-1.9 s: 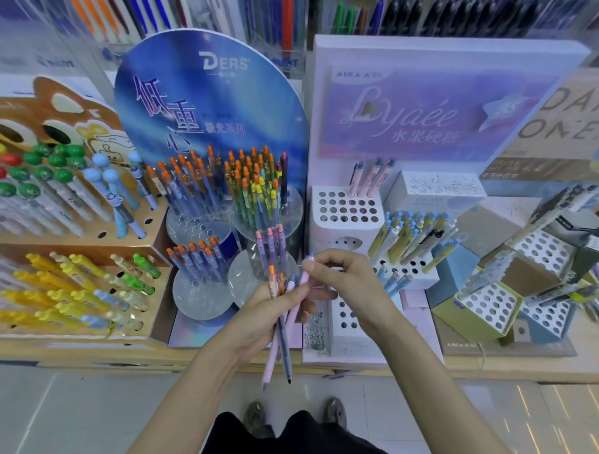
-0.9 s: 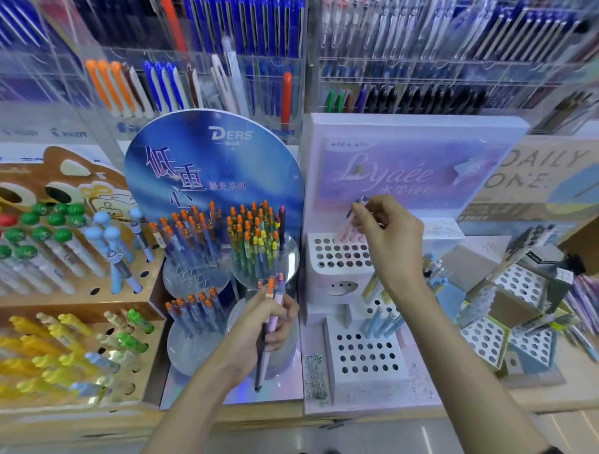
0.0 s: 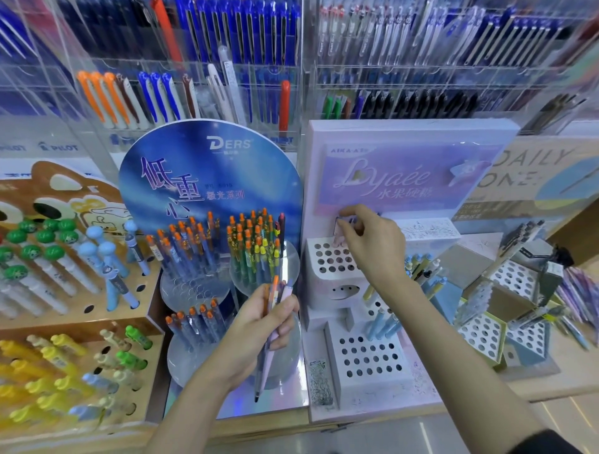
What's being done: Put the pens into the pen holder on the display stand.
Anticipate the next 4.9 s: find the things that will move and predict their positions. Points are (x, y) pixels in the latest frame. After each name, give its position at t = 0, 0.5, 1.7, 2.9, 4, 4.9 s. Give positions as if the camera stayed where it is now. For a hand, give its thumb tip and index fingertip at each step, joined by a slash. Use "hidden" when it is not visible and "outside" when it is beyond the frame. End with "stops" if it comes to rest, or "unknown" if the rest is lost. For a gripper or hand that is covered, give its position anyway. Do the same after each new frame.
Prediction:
pale pink pen with blue top: (274, 337) (276, 316) (356, 211) (329, 234) stops
blue pen with orange top: (266, 339) (268, 326) (277, 319) (286, 311) (303, 262) (300, 259)
left hand: (295, 301)/(293, 298) (287, 280)/(291, 288) (284, 293)/(292, 291) (295, 278)/(309, 278) (326, 255)/(325, 252) (319, 253)/(323, 251)
right hand: (342, 217)/(344, 213) (368, 236)/(357, 236) (374, 202)/(369, 190) (333, 219)/(332, 217) (371, 223)/(373, 210) (364, 221)/(349, 212)

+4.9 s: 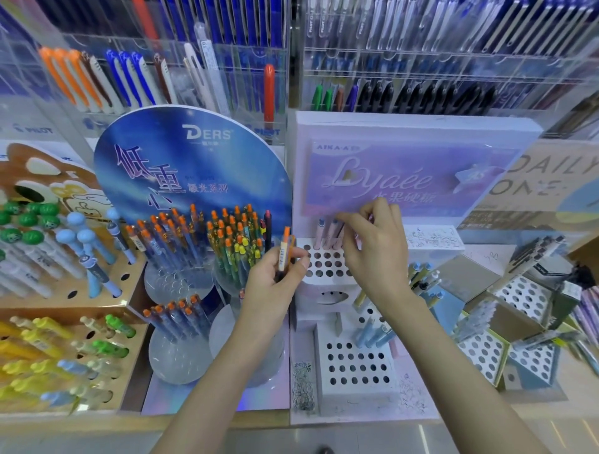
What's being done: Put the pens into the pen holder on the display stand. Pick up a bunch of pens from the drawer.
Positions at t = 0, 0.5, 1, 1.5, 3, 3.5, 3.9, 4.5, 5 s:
blue pen with orange top: (282, 262) (287, 288) (216, 336) (203, 329) (178, 325) hidden hidden hidden hidden
left hand: (303, 257)/(308, 255) (297, 286)/(290, 278) (191, 377)/(182, 362) (179, 435)/(188, 381) (182, 415)/(186, 364) (215, 421)/(223, 408) outside outside outside
right hand: (356, 225)/(341, 214) (311, 249)/(304, 243) (220, 323)/(216, 317) (197, 330)/(199, 320) (184, 323)/(184, 313) (292, 406)/(292, 394) outside outside outside

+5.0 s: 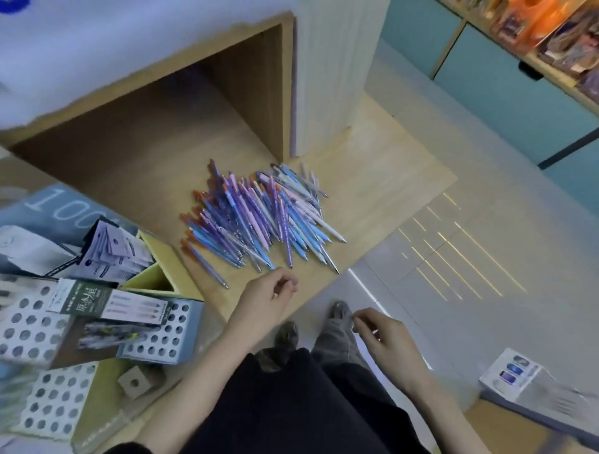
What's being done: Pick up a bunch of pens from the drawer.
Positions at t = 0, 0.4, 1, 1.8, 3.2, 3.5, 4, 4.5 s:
bunch of light blue and white pens: hidden (269, 223) (269, 223) (256, 220) (264, 204) (261, 216) (188, 315) outside
bunch of white and clear pens: (309, 211) (309, 211) (309, 211) (292, 203) (304, 202) (297, 206) (221, 235) (46, 377)
blue pen with orange top: hidden hidden hidden hidden hidden (244, 186) (183, 277) outside
blue pen with orange top: hidden hidden hidden hidden hidden (232, 187) (161, 273) outside
left hand: (289, 283)/(300, 286) (297, 258)/(298, 258) (306, 212)/(261, 216) (263, 215)/(260, 221) (268, 169)/(263, 178) (258, 178)/(258, 181) (190, 271)/(192, 271) outside
right hand: (356, 320)/(349, 326) (327, 258)/(340, 257) (323, 206)/(330, 209) (287, 196)/(300, 178) (289, 174)/(291, 187) (277, 180)/(274, 192) (163, 255)/(193, 253) outside

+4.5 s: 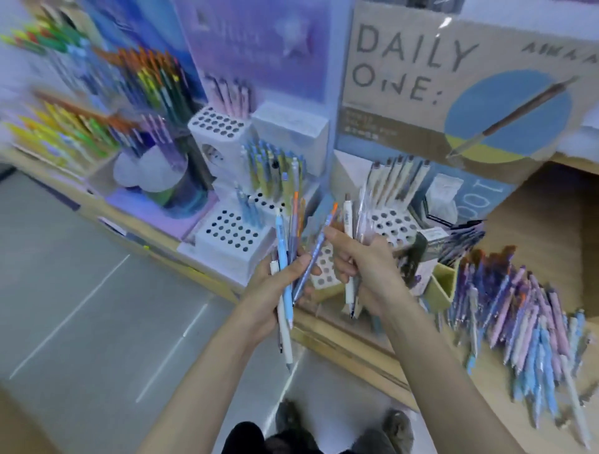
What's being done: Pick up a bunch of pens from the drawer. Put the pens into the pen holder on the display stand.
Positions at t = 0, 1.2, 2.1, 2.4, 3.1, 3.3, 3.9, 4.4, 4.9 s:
bunch of light blue and white pens: (284, 284) (72, 168) (38, 141) (34, 141) (41, 152) (36, 150) (47, 153) (39, 149) (16, 145)
bunch of white and clear pens: (355, 253) (134, 109) (90, 125) (108, 126) (96, 133) (109, 127) (67, 128) (79, 117) (103, 121)
blue pen with orange top: (315, 253) (112, 130) (97, 126) (112, 133) (104, 132) (113, 134) hidden hidden hidden
blue pen with orange top: (293, 239) (92, 144) (64, 123) (62, 123) (71, 137) (67, 134) (70, 137) (75, 129) (108, 129)
purple pen with pink top: hidden hidden hidden hidden hidden hidden hidden (40, 156) (24, 143)
left hand: (310, 261)/(308, 257) (98, 155)/(97, 155) (52, 125)/(74, 142) (51, 126)/(70, 137) (64, 144)/(72, 144) (58, 141)/(69, 142) (71, 146)/(79, 142) (59, 135)/(74, 141) (34, 126)/(53, 141)
right hand: (324, 231)/(333, 239) (123, 105)/(136, 119) (108, 133)/(85, 133) (116, 133)/(110, 137) (101, 141)/(99, 137) (117, 136)/(112, 140) (71, 120)/(74, 127) (94, 115)/(81, 117) (106, 130)/(107, 134)

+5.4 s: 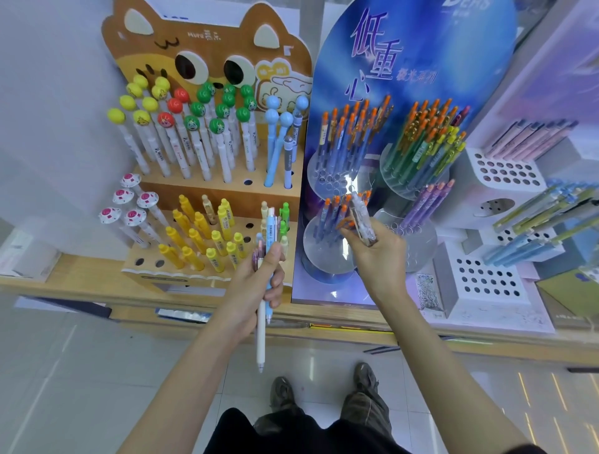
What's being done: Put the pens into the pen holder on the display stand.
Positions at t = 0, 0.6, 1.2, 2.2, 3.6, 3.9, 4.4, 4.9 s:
bunch of light blue and white pens: (267, 283) (268, 282) (272, 280) (365, 277) (339, 275) (337, 272) (328, 276) (330, 273)
bunch of white and clear pens: (362, 223) (344, 213) (355, 202) (432, 246) (485, 199) (464, 194) (443, 191) (447, 183)
blue pen with orange top: (345, 220) (329, 216) (335, 216) hidden hidden hidden hidden hidden
purple pen with pink top: hidden hidden hidden (382, 237) (441, 207) (430, 207) (415, 210) (414, 212)
purple pen with pink top: (259, 276) (259, 276) (264, 275) (349, 281) (329, 274) (326, 271) (318, 273) (319, 269)
left hand: (280, 244)/(284, 260) (280, 242)/(290, 254) (286, 241)/(291, 253) (391, 255)/(384, 251) (363, 252)/(366, 253) (361, 250)/(364, 252) (354, 251)/(356, 252) (355, 245)/(355, 246)
right hand: (344, 228)/(346, 236) (330, 217)/(338, 230) (333, 210)/(333, 210) (397, 227)/(414, 243) (451, 197)/(459, 208) (435, 199)/(438, 202) (424, 200)/(422, 198) (426, 189)/(423, 190)

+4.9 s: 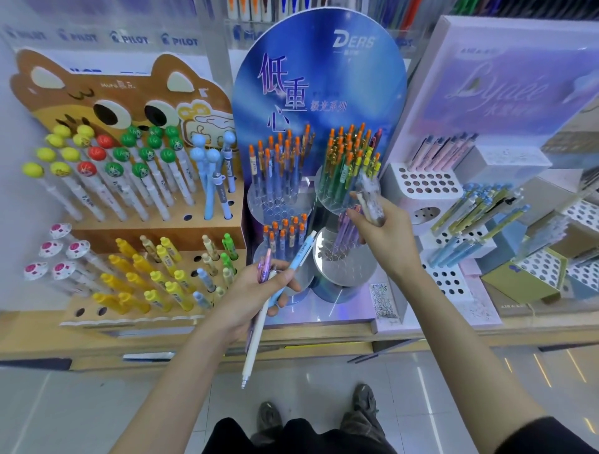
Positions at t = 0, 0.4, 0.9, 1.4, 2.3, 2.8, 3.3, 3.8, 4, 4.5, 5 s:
bunch of light blue and white pens: (271, 300) (269, 297) (275, 309) (270, 316) (251, 301) (264, 303) (339, 284) (450, 277) (470, 287) (467, 303) (473, 303)
bunch of white and clear pens: (371, 200) (359, 195) (325, 258) (404, 202) (361, 207) (352, 235) (413, 253) (506, 246) (520, 251) (537, 250) (517, 261)
purple pen with pink top: (259, 298) (257, 295) (267, 306) (343, 214) (339, 233) hidden hidden hidden hidden hidden hidden
left hand: (293, 270)/(294, 270) (291, 266)/(293, 266) (313, 284)/(317, 273) (296, 297)/(298, 300) (271, 273)/(277, 272) (289, 277)/(290, 292) (371, 256)/(361, 264) (482, 261)/(473, 260) (497, 267)/(490, 268) (486, 272)/(488, 281) (496, 272)/(489, 282)
right hand: (352, 208)/(352, 208) (344, 208)/(350, 208) (290, 261)/(296, 268) (368, 190)/(374, 193) (338, 214)/(347, 223) (320, 222)/(322, 233) (398, 230)/(395, 232) (496, 227)/(468, 220) (507, 232)/(489, 227) (511, 235)/(517, 245) (483, 253)/(495, 261)

